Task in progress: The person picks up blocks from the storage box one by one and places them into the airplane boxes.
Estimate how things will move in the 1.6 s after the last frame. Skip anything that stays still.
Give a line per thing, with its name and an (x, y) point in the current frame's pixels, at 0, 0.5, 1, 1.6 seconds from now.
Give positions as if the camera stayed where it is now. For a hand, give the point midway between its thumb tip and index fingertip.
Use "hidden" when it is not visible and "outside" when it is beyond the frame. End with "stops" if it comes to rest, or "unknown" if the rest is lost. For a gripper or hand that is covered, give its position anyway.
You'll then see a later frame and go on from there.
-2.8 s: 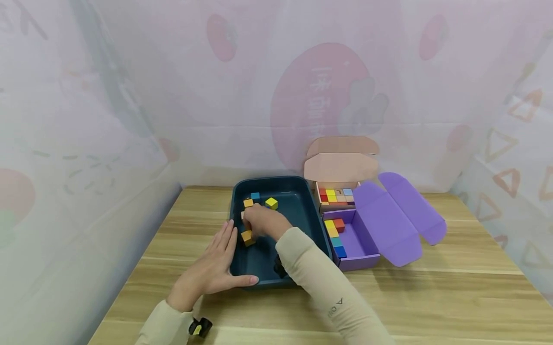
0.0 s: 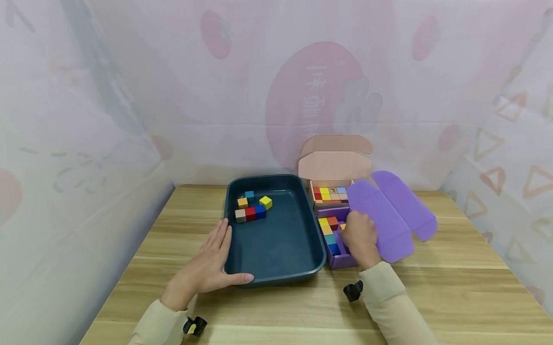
right hand: (338, 227) (336, 225) (336, 222) (328, 216)

